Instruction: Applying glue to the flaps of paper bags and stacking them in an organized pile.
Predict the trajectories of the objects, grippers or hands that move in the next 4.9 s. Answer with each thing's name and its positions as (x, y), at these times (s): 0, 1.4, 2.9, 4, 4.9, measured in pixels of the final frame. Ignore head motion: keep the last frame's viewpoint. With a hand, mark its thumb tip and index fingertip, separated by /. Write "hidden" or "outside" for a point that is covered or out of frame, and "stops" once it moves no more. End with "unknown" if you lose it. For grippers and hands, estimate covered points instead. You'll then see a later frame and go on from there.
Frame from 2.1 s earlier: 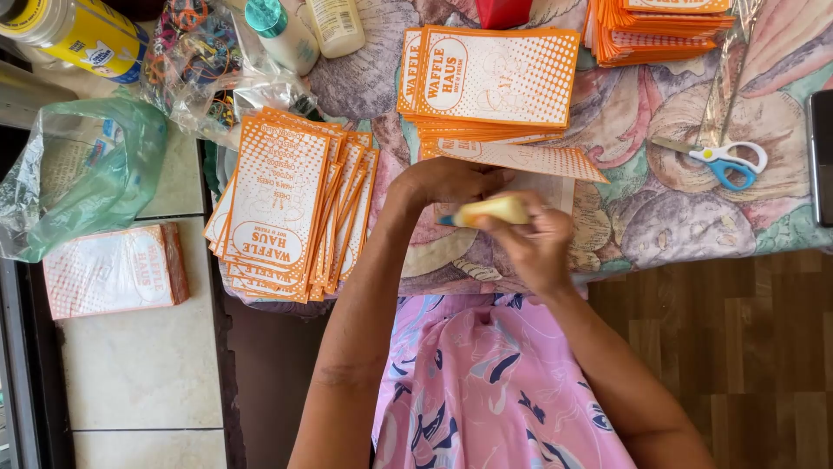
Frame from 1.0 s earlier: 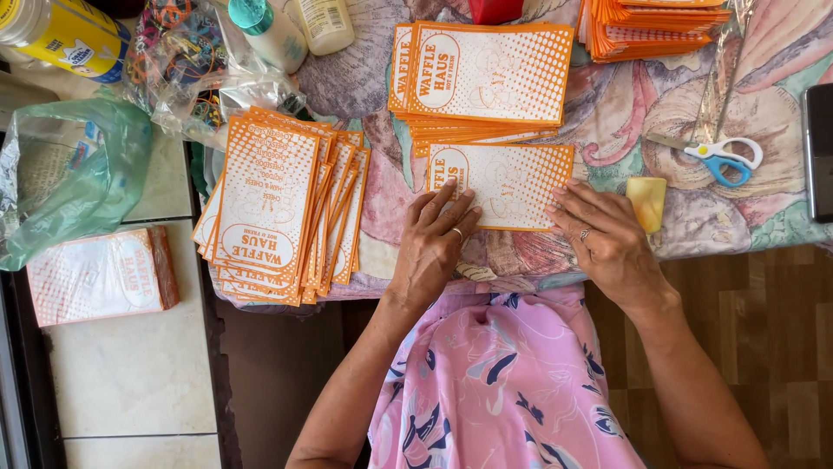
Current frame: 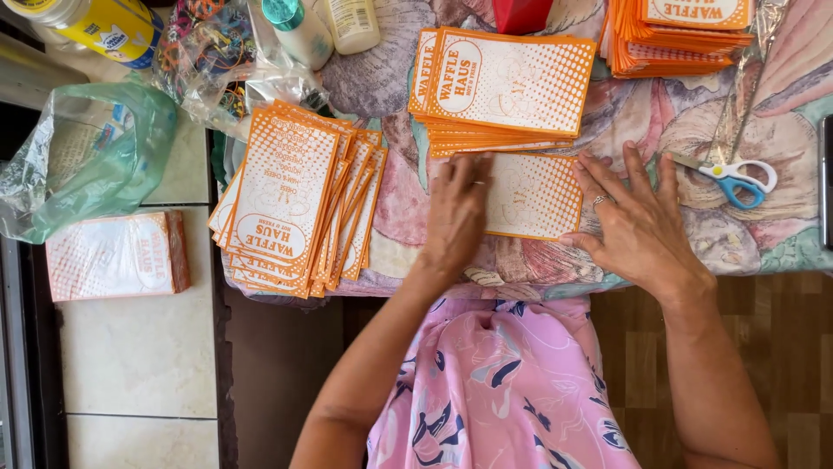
yellow glue bottle with blue tip: (658, 217) (658, 217) (633, 173) (549, 242) (651, 218)
orange and white Waffle Haus paper bag: (508, 194) (288, 193) stops
orange and white Waffle Haus paper bag: (510, 82) (515, 202) (509, 194) (506, 191) (515, 196)
left hand: (473, 188)/(489, 154) (305, 195)/(264, 174) (549, 236)/(546, 170) (527, 190)/(520, 193) (533, 247)/(527, 243)
right hand: (564, 240)/(578, 166) (568, 229)/(568, 229) (615, 172)/(634, 174) (533, 243)/(545, 236) (651, 210)/(669, 176)

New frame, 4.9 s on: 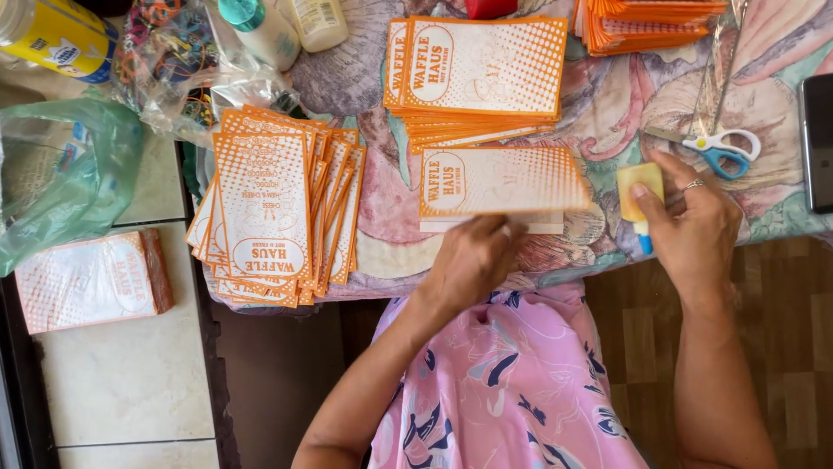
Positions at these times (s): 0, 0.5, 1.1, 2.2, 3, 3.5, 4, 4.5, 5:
yellow glue bottle with blue tip: (640, 197) (651, 191) (651, 191) (651, 191) (651, 191) (646, 202) (623, 175) (615, 162) (637, 234)
orange and white Waffle Haus paper bag: (501, 185) (498, 188) (494, 186) (469, 255) (276, 200) stops
orange and white Waffle Haus paper bag: (484, 65) (484, 65) (484, 65) (494, 69) (494, 217) (506, 211) (502, 209) stops
left hand: (524, 236)/(518, 232) (454, 228)/(470, 217) (550, 208)/(544, 166) (477, 268)/(466, 280) (493, 258)/(477, 249) (524, 228)/(514, 207) (536, 223)/(522, 191) (545, 233)/(529, 174) (543, 233)/(528, 168)
right hand: (640, 188)/(656, 153) (559, 221)/(546, 219) (563, 223)/(561, 152) (538, 117)/(533, 110) (542, 227)/(538, 224) (634, 225)/(667, 182) (607, 180)/(623, 164) (612, 165)/(623, 158) (626, 236)/(640, 230)

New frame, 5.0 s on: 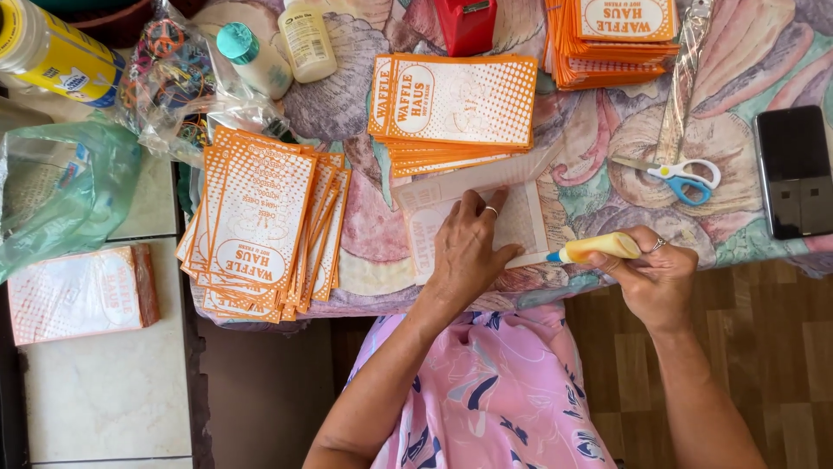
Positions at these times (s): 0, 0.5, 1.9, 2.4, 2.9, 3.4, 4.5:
yellow glue bottle with blue tip: (599, 249) (518, 270) (612, 215) stops
orange and white Waffle Haus paper bag: (476, 221) (478, 217) (476, 229) (475, 231) (477, 230) (475, 234) (263, 202)
left hand: (517, 250)/(502, 189) (499, 215)/(479, 238) (456, 274)/(456, 268) (450, 280)/(454, 279) (475, 263)/(480, 247) (453, 238)/(445, 200) (258, 214)/(211, 177)
right hand: (593, 253)/(607, 248) (513, 276)/(524, 268) (538, 251)/(526, 252) (537, 255)/(529, 255) (537, 260)/(524, 189) (534, 265)/(518, 190) (494, 136)/(491, 128)

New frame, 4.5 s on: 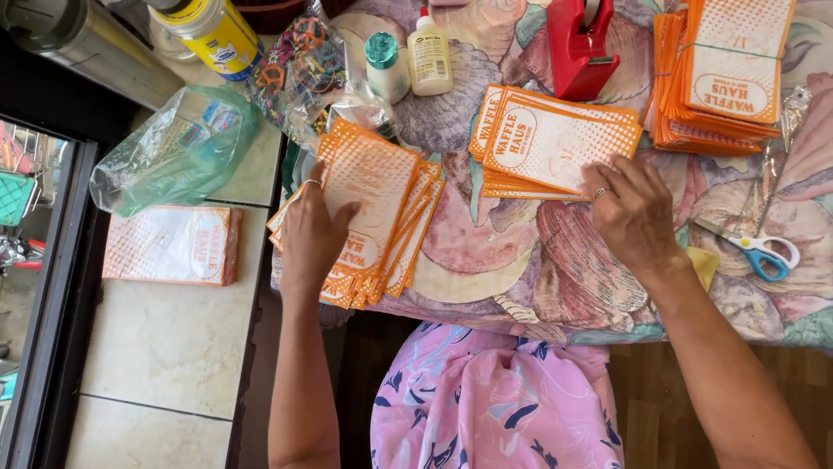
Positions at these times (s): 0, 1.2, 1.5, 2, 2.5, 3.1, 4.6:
yellow glue bottle with blue tip: (702, 267) (702, 267) (702, 267) (692, 271) (693, 267) (657, 238) (521, 288)
orange and white Waffle Haus paper bag: (562, 143) (555, 261) (555, 257) (556, 255) (542, 259) (542, 247) (547, 238)
left hand: (354, 205)/(321, 163) (582, 291)/(576, 294) (565, 278)/(569, 282) (548, 278)/(562, 277) (560, 274)/(588, 261) (575, 278)/(577, 231) (559, 249)/(562, 255)
right hand: (588, 179)/(587, 171) (584, 279)/(593, 293) (580, 287)/(588, 271) (664, 279)/(719, 261) (687, 274)/(708, 256) (654, 241)/(671, 238) (515, 294)/(526, 284)

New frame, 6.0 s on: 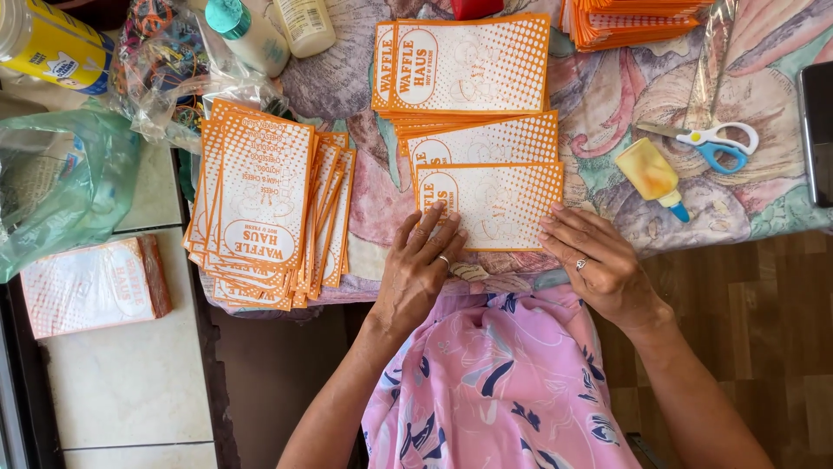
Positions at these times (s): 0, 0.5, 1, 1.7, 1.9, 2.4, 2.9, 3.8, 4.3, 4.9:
orange and white Waffle Haus paper bag: (491, 206) (490, 205) (488, 205) (488, 206) (487, 206) (484, 206) (488, 205) (478, 190) (483, 201) (234, 167)
orange and white Waffle Haus paper bag: (485, 141) (485, 141) (485, 141) (485, 141) (485, 141) (485, 141) (485, 141) (485, 141) (485, 141) (485, 169)
left hand: (457, 244)/(466, 235) (458, 243)/(467, 228) (460, 243)/(463, 229) (452, 241)/(459, 224) (449, 239)/(456, 217) (537, 220)/(535, 180) (427, 187)/(422, 152) (516, 224)/(472, 152) (509, 302)/(488, 195) (230, 219)/(232, 208)
right hand: (547, 241)/(537, 242) (544, 243)/(537, 238) (539, 241)/(546, 188) (541, 245)/(544, 178) (541, 246)/(547, 175) (559, 242)/(549, 173) (536, 270)/(552, 172) (517, 218)/(529, 149) (522, 226)/(543, 141) (535, 212)/(536, 190)

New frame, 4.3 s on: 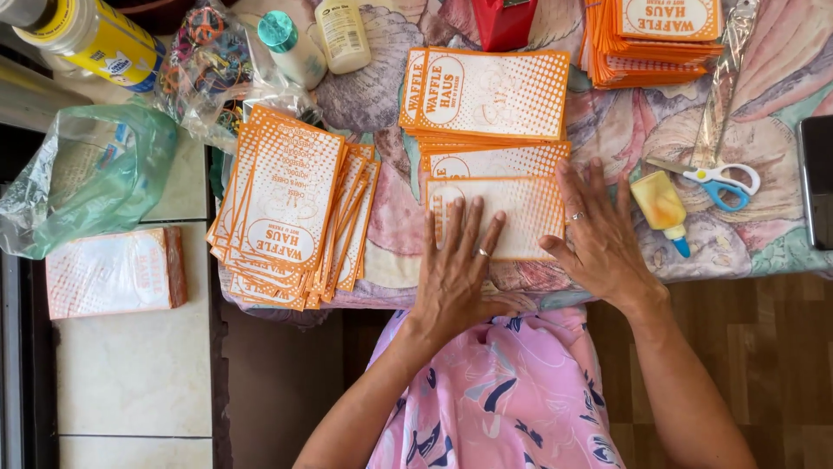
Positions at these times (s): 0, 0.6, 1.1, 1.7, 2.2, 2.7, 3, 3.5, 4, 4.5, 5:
yellow glue bottle with blue tip: (660, 205) (660, 205) (660, 205) (660, 205) (650, 209) (607, 194) (604, 173) (611, 235) (570, 250) (474, 254) (641, 218)
orange and white Waffle Haus paper bag: (496, 219) (268, 169) (274, 189) stops
orange and white Waffle Haus paper bag: (498, 163) (501, 188) (496, 204) (500, 205) (495, 214) (495, 200) (496, 205) (496, 207) stops
left hand: (516, 318)/(502, 213) (260, 216)/(262, 206) (448, 236)/(440, 220) (525, 248)/(529, 239) (507, 229)/(520, 211) (536, 231)/(529, 179) (538, 240)/(530, 174) (537, 242)/(529, 173) (526, 218)/(525, 186) (522, 196)/(527, 190) (531, 259)/(529, 252)
right hand: (533, 244)/(557, 166) (546, 232)/(547, 212) (542, 240)/(542, 240) (565, 217)/(555, 200) (639, 236)/(664, 194) (598, 199)/(617, 186) (602, 173)/(613, 165) (606, 236)/(619, 228) (563, 251)/(576, 243) (469, 256)/(477, 249) (646, 205)/(663, 186)

